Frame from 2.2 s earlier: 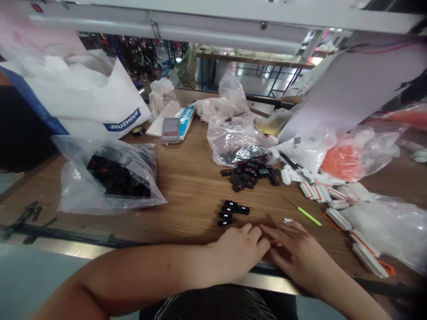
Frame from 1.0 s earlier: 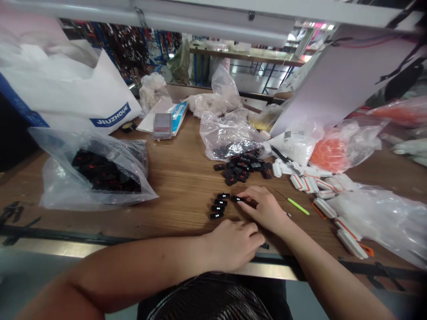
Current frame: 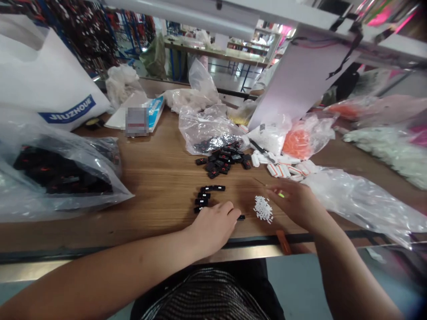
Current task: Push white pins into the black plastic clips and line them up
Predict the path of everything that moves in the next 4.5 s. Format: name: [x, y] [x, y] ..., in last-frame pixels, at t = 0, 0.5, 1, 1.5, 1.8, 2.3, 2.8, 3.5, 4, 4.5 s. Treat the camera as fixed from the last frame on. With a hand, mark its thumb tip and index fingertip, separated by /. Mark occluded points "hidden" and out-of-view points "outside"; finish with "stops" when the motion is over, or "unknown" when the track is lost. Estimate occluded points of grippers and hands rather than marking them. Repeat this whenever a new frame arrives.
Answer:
right hand: [265, 190]/[264, 192] [272, 199]/[271, 205] [274, 199]/[271, 200] [272, 199]/[269, 201] [271, 200]/[271, 204] [249, 220]/[249, 226] [243, 220]/[244, 226] [244, 226]/[238, 227] [268, 198]/[265, 200] [275, 201]/[274, 205]

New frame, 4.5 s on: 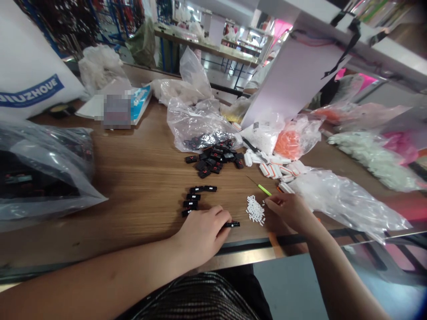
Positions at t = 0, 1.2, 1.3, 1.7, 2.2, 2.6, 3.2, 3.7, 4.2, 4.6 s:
black plastic clip: [233, 224] [229, 225] [229, 225] [230, 224] [237, 221] [211, 200] [209, 198] stops
black plastic clip: hidden [239, 161] [239, 161] [239, 161] [239, 161] [239, 161] [238, 159] [237, 189] [240, 213] [244, 241]
left hand: [227, 228]/[228, 226] [228, 228]/[228, 226] [228, 228]/[228, 226] [226, 227]/[228, 225] [231, 231]/[232, 227] [245, 268]/[235, 266] [244, 263]/[235, 260] [235, 230]/[236, 229] [240, 234]/[245, 230] [245, 245]/[242, 238]
right hand: [268, 202]/[266, 206] [237, 224]/[238, 231] [236, 225]/[237, 232] [240, 227]/[235, 232] [241, 221]/[238, 222] [218, 201]/[217, 202] [238, 163]/[240, 164] [235, 192]/[231, 184] [236, 224]/[231, 226] [248, 233]/[237, 237]

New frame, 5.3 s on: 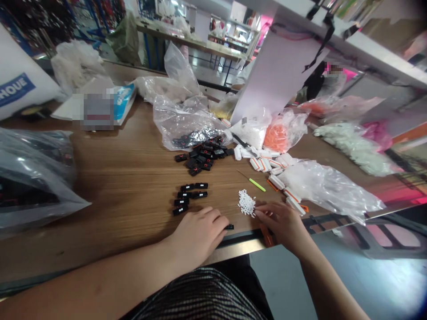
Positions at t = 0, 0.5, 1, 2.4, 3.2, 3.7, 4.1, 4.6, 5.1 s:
small white pin: hidden [263, 211] hidden hidden [226, 226] [226, 226] [226, 226] [226, 225] hidden
right hand: [256, 212]/[254, 214] [265, 207]/[267, 215] [265, 211]/[265, 216] [231, 228]/[228, 230] [254, 202]/[250, 201] [260, 197]/[256, 199] [260, 197]/[256, 196] [258, 198]/[258, 202] [232, 226]/[232, 231]

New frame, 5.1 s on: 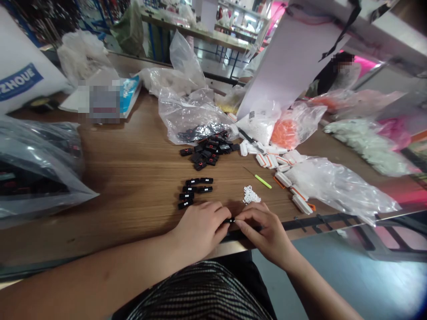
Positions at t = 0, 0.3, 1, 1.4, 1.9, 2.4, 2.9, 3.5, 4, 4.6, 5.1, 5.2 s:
black plastic clip: [230, 220] [229, 220] [233, 218] [207, 202] [205, 198] stops
black plastic clip: hidden hidden hidden hidden hidden [222, 182] [232, 216] [233, 221] stops
left hand: [226, 223]/[228, 223] [226, 223]/[227, 223] [229, 224]/[230, 223] [243, 263]/[234, 262] [241, 259]/[232, 259] [238, 237]/[230, 239] [227, 222]/[228, 218] [229, 224]/[230, 222] stops
right hand: [237, 222]/[237, 226] [237, 222]/[232, 224] [237, 220]/[233, 218] [213, 201]/[212, 201] [221, 168]/[216, 168] [226, 182]/[223, 182] [236, 211]/[235, 218] [261, 199]/[260, 203] [266, 198]/[265, 202] [271, 200]/[269, 202] [273, 203]/[274, 209] [275, 203]/[273, 206]

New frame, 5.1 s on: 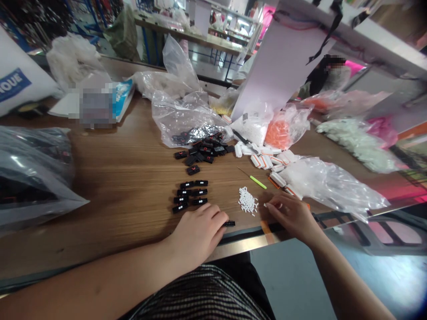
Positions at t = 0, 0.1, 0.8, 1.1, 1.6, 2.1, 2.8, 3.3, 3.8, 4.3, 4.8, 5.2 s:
small white pin: [265, 205] [266, 205] [266, 205] [241, 219] hidden hidden [227, 224] [227, 224] [227, 225] [227, 225] hidden hidden
small white pin: hidden hidden hidden hidden hidden hidden hidden hidden [266, 200] [251, 210] [230, 225] [228, 225]
right hand: [268, 204]/[269, 209] [270, 203]/[268, 206] [268, 206]/[268, 210] [245, 217]/[246, 224] [230, 224]/[230, 230] [231, 228]/[226, 232] [267, 205]/[264, 205] [269, 203]/[266, 203] [270, 200]/[267, 201] [267, 201]/[267, 204] [235, 224]/[232, 229] [233, 225]/[230, 230]

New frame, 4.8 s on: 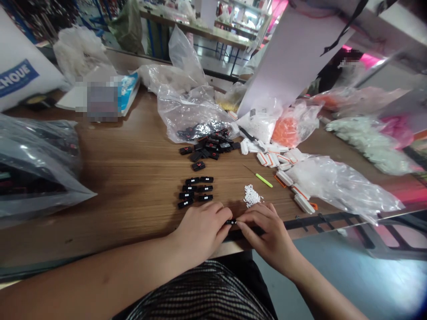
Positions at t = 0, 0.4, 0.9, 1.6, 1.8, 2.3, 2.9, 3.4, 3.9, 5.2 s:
black plastic clip: [231, 222] [230, 222] [230, 222] [230, 222] [232, 222] [224, 204] [207, 205] stops
black plastic clip: [198, 166] [198, 166] [198, 166] [198, 166] [198, 166] [198, 166] [198, 166] [198, 166] [199, 164] [206, 235]
left hand: [228, 224]/[228, 223] [227, 224]/[228, 224] [227, 224]/[228, 223] [226, 225]/[228, 223] [227, 225]/[227, 223] [244, 262]/[235, 260] [243, 277]/[231, 275] [246, 257]/[233, 257] [200, 164]/[201, 162] [203, 236]/[214, 226]
right hand: [241, 222]/[238, 226] [239, 223]/[235, 228] [241, 227]/[234, 227] [239, 230]/[233, 229] [239, 228]/[233, 224] [233, 204]/[232, 205] [253, 195]/[249, 196] [266, 195]/[263, 199] [267, 194]/[266, 201] [269, 193]/[261, 193]

